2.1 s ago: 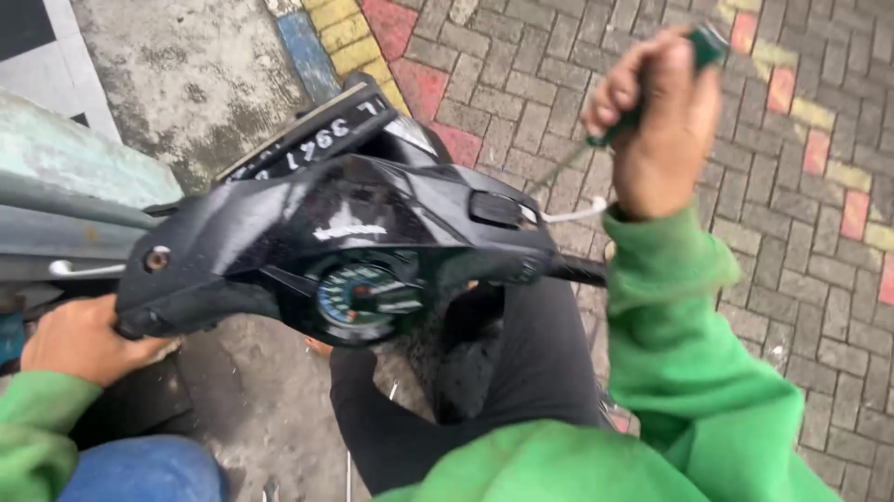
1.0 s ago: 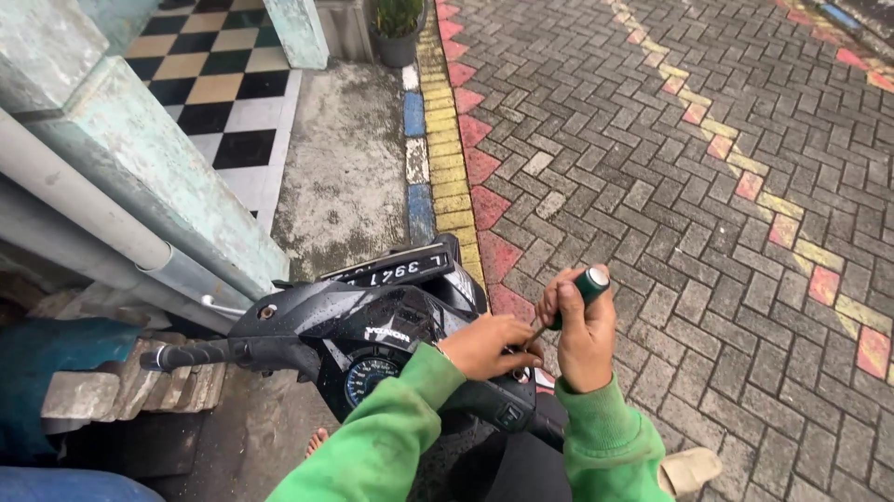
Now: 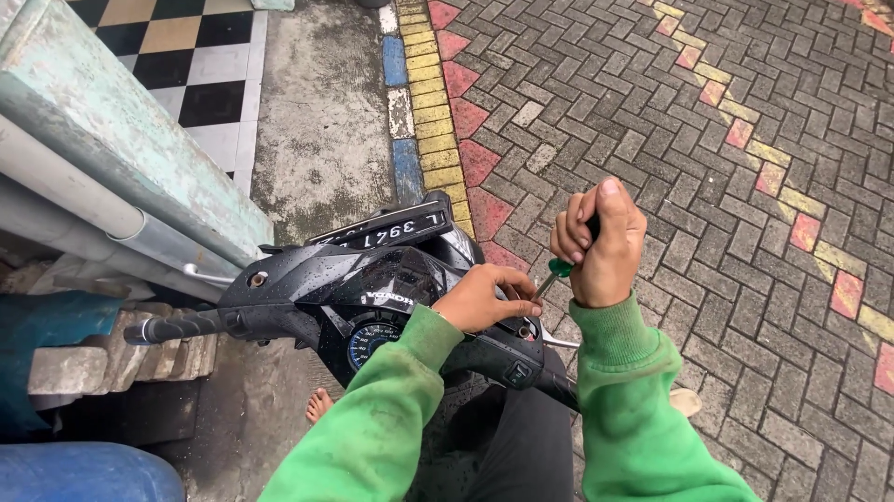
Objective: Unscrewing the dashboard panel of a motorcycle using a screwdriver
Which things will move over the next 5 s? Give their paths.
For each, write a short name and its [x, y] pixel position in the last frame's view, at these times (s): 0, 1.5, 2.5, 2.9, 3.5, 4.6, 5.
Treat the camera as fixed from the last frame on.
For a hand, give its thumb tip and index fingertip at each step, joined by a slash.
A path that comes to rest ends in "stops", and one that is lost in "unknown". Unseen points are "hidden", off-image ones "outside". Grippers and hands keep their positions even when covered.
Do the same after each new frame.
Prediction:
green-handled screwdriver: [563, 265] [550, 283] [557, 298] [561, 300] [568, 296] [594, 280] [565, 275]
left hand: [535, 310]/[534, 300] [520, 319]/[540, 310] [532, 324]/[535, 313] [529, 326]/[536, 313] [501, 285]/[539, 293] [517, 312]/[542, 303] [536, 311]/[542, 313]
right hand: [608, 182]/[583, 220] [590, 211]/[561, 244] [598, 241]/[573, 278] [610, 239]/[587, 280] [614, 237]/[594, 278] [651, 236]/[620, 243] [562, 254]/[621, 230]

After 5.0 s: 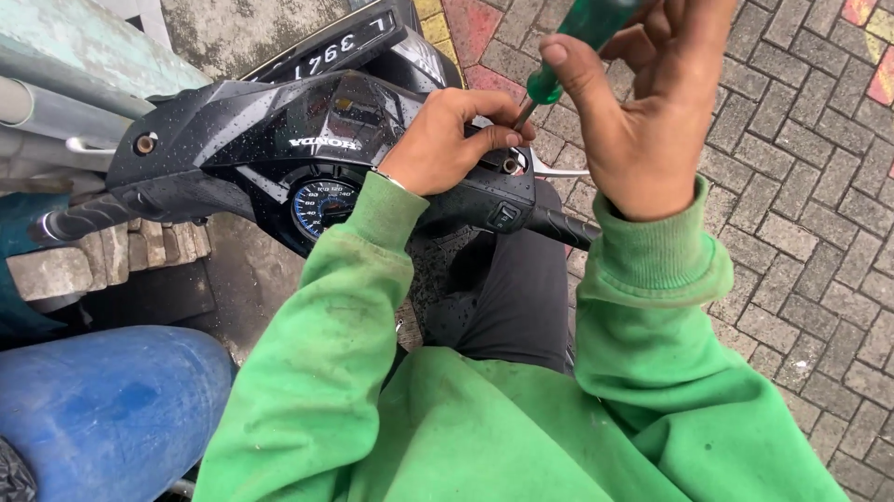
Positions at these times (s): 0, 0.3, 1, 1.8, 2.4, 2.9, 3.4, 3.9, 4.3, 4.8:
green-handled screwdriver: [559, 67] [562, 74] [567, 85] [561, 63] [566, 65] [554, 58] [586, 75] [598, 102] [572, 53] [529, 76]
left hand: [521, 135]/[529, 137] [521, 145]/[515, 140] [517, 149]/[521, 139] [454, 138]/[521, 121] [508, 126]/[539, 125] [513, 132]/[521, 124] [536, 141]/[535, 134] [542, 143]/[534, 133] [533, 136]/[533, 125] [528, 140]/[541, 127]
right hand: [554, 31]/outside [562, 41]/outside [576, 42]/outside [610, 28]/outside [605, 40]/outside [568, 58]/outside [592, 55]/[683, 25] [602, 44]/[704, 38] [598, 16]/[685, 2] [565, 81]/[596, 47]

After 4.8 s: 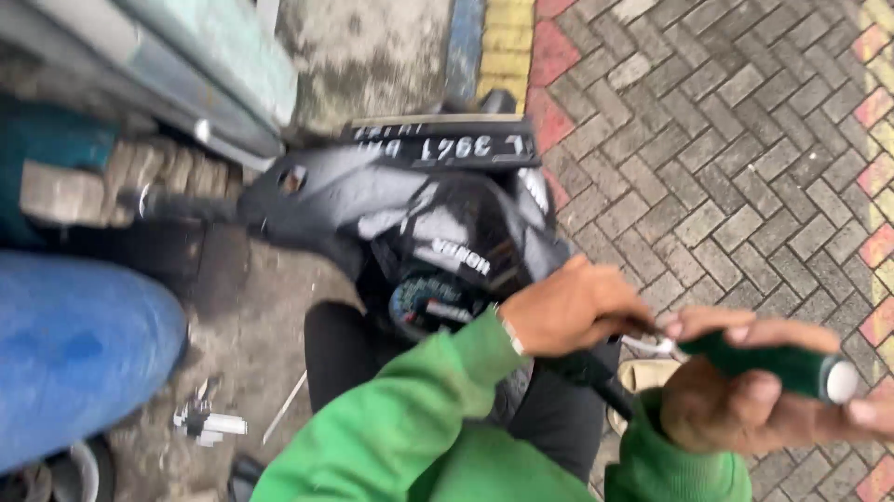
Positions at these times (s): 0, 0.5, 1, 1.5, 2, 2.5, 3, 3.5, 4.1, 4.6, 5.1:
green-handled screwdriver: [733, 354] [743, 370] [778, 392] [780, 391] [797, 402] [818, 419] [804, 388] [797, 387] [803, 398] [807, 405] [785, 400]
left hand: [641, 332]/[655, 325] [643, 338]/[664, 324] [649, 332]/[683, 331] [645, 335]/[668, 329] [586, 301]/[637, 317] [595, 309]/[629, 320] [593, 317]/[632, 317] [577, 284]/[633, 302] [589, 323]/[613, 307] [591, 314]/[611, 309] [594, 313]/[612, 314]
right hand: [768, 378]/[838, 394] [783, 366]/[884, 412] [845, 395]/outside [798, 369]/outside [836, 379]/outside [809, 387]/outside [813, 361]/outside [815, 372]/outside [843, 388]/outside [794, 388]/outside [818, 379]/outside

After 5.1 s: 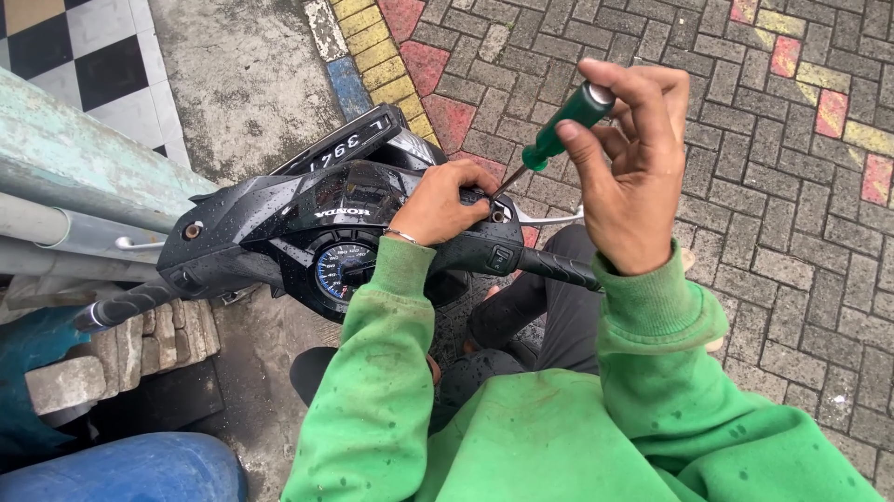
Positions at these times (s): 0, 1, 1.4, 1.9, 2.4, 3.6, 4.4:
left hand: [481, 204]/[494, 196] [474, 199]/[494, 194] [462, 195]/[493, 191] [469, 213]/[481, 199] stops
right hand: [561, 117]/[588, 72] [557, 129]/[578, 75] [554, 125]/[583, 77] [560, 126]/[581, 73] [568, 117]/[592, 62] [583, 131]/[592, 78] [563, 112]/[583, 68]

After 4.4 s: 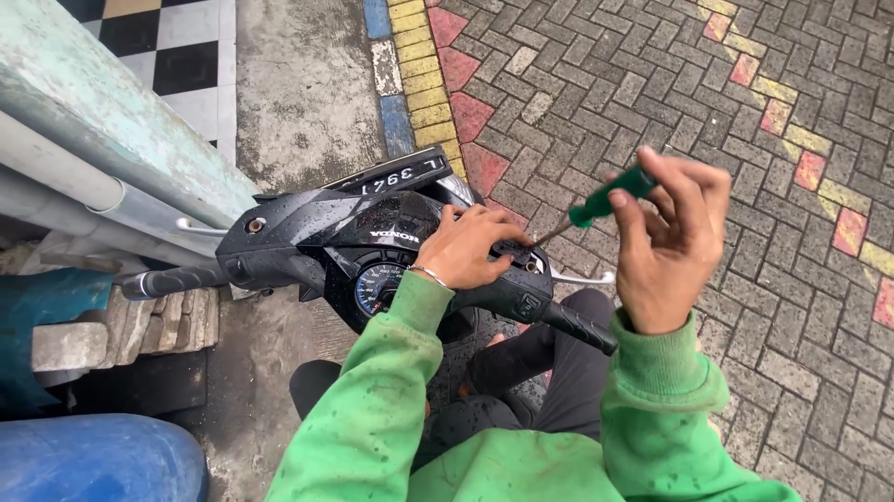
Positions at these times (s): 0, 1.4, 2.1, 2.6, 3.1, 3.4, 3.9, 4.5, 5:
green-handled screwdriver: [594, 206] [591, 196] [584, 188] [589, 193] [589, 187] [587, 186] [586, 195] [591, 200] [586, 206]
right hand: [619, 186]/[644, 155] [583, 189]/[632, 129] [562, 178]/[621, 119] [601, 158]/[623, 125] [600, 147]/[629, 116] [593, 156]/[634, 116] [614, 169]/[639, 119] [613, 166]/[634, 132] [611, 176]/[622, 149]

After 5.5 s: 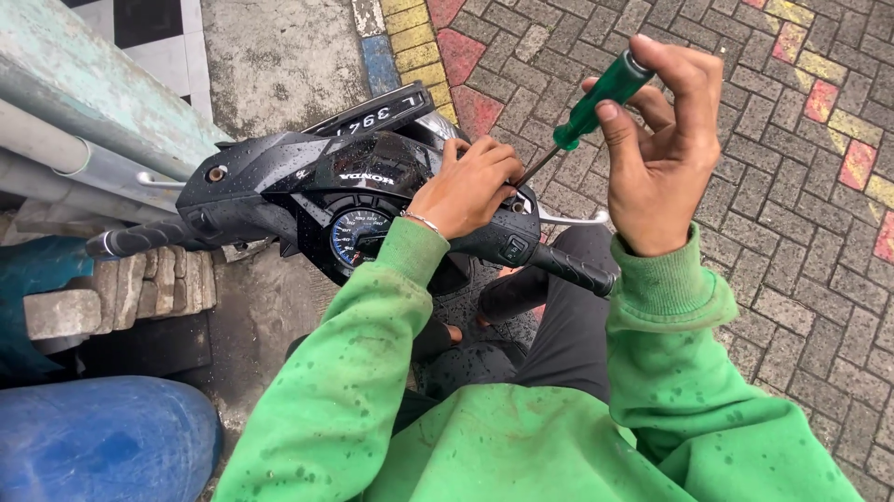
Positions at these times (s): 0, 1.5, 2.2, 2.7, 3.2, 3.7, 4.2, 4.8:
green-handled screwdriver: [580, 121] [580, 129] [586, 123] [668, 200] [581, 240] [580, 231] [580, 226] [580, 235]
small metal screw: hidden hidden [516, 179] [515, 171] [517, 156] [518, 135] [524, 136] hidden
left hand: [515, 191]/[514, 183] [509, 190]/[517, 183] [518, 185]/[512, 181] [514, 173]/[509, 171] [512, 160]/[523, 148] [520, 144]/[510, 118] [519, 135]/[522, 132] [513, 184]/[508, 188]
right hand: [604, 92]/[637, 47] [595, 98]/[633, 61] [632, 93]/[672, 35] [731, 162]/[756, 119] [595, 210]/[585, 181] [589, 204]/[576, 185] stops

